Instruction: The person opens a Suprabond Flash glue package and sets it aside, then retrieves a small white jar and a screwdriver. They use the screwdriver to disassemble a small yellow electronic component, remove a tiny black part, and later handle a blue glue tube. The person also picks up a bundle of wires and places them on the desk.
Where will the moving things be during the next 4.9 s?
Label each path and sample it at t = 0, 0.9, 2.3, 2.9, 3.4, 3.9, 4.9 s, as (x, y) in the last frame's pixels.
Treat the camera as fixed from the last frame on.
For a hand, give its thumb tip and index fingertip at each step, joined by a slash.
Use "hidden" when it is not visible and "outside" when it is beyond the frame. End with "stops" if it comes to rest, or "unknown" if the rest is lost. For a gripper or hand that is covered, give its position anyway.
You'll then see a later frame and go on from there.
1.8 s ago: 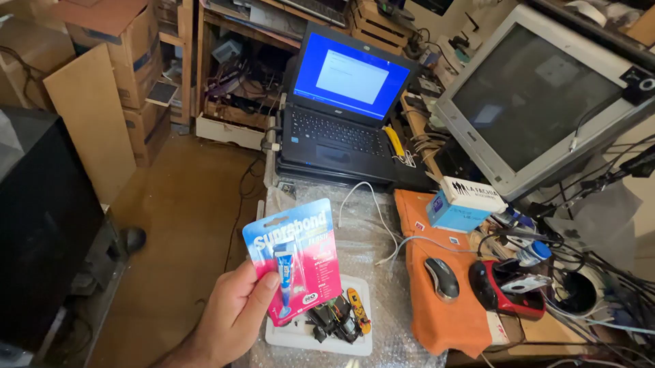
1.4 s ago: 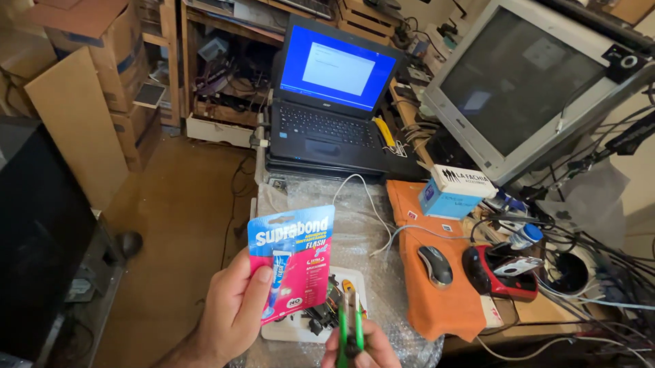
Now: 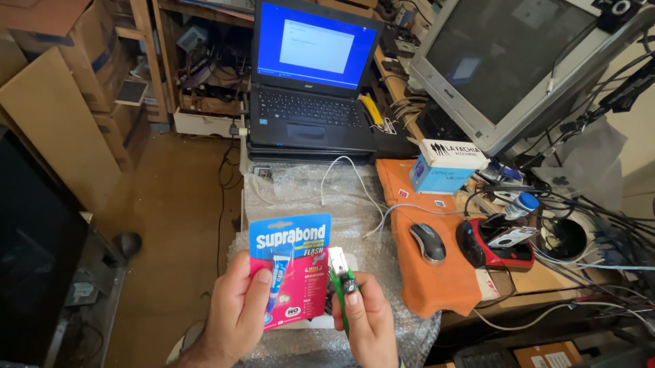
pink and blue Suprabond glue package: (291, 270) (294, 276) (287, 270) (282, 256) (273, 267) (300, 248) (302, 266)
small blue glue tube: (277, 279) (282, 287) (277, 279) (270, 265) (256, 271) (293, 267) (297, 279)
green utility knife: (345, 289) (325, 290) (321, 319) (321, 342) (382, 284) (379, 308) (379, 308)
left hand: (269, 276)/(266, 276) (268, 281)/(270, 278) (263, 273)/(261, 272) (258, 255)/(255, 260) (245, 249)/(253, 252) (281, 270)/(276, 243) (287, 285)/(288, 267)
right hand: (351, 293)/(339, 287) (325, 308)/(330, 267) (320, 340)/(319, 301) (323, 356)/(313, 319) (384, 304)/(390, 272) (318, 309)/(334, 280) (295, 295)/(305, 286)

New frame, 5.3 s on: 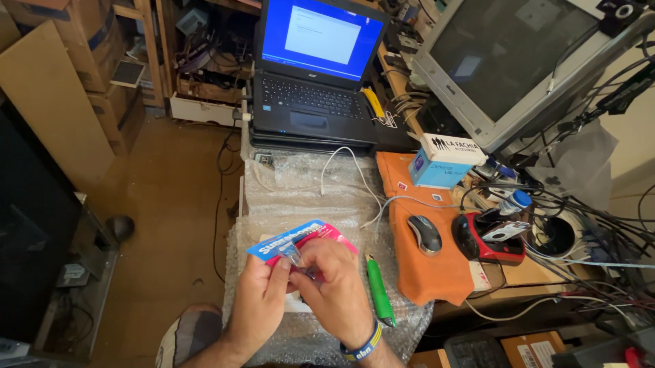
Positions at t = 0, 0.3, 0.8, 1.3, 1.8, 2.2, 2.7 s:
pink and blue Suprabond glue package: (302, 248) (298, 255) (303, 255) (300, 252) (284, 256) (245, 246) (212, 272)
small blue glue tube: (295, 258) (295, 261) (296, 263) (298, 264) (290, 268) (320, 229) (296, 210)
left hand: (287, 260)/(289, 248) (285, 265)/(284, 257) (285, 264)/(288, 244) (287, 251)/(291, 236) (268, 234)/(278, 233) (222, 225)/(234, 227) (192, 250)/(200, 243)
right hand: (291, 274)/(305, 271) (297, 280)/(306, 276) (305, 284)/(305, 264) (307, 281)/(308, 266) (301, 265)/(300, 243) (329, 235)/(336, 225) (305, 215)/(308, 209)

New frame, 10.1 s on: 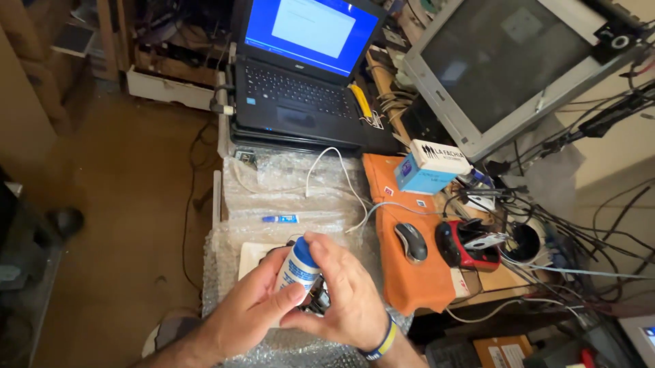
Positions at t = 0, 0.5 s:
small white jar with blue lid: (299, 270) (372, 232)
left hand: (301, 292)/(317, 256) (226, 299)/(244, 277)
right hand: (287, 317)/(315, 249) (378, 216)/(424, 199)

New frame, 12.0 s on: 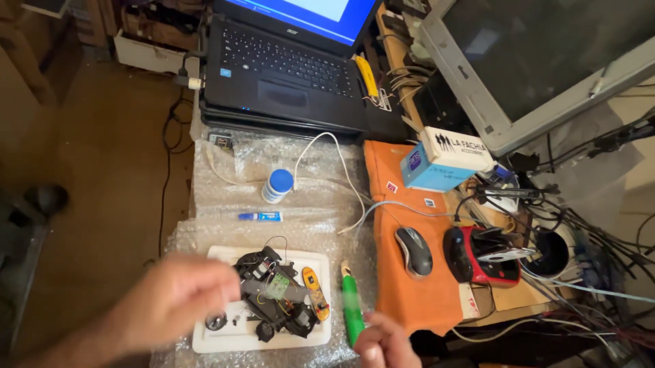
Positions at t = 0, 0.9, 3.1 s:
thin metal screwdriver: (297, 293) (268, 227) hidden
left hand: (233, 289)/(224, 311) (236, 220)/(215, 231) outside/(122, 367)
right hand: (371, 344)/(368, 316) outside/(381, 355) unknown

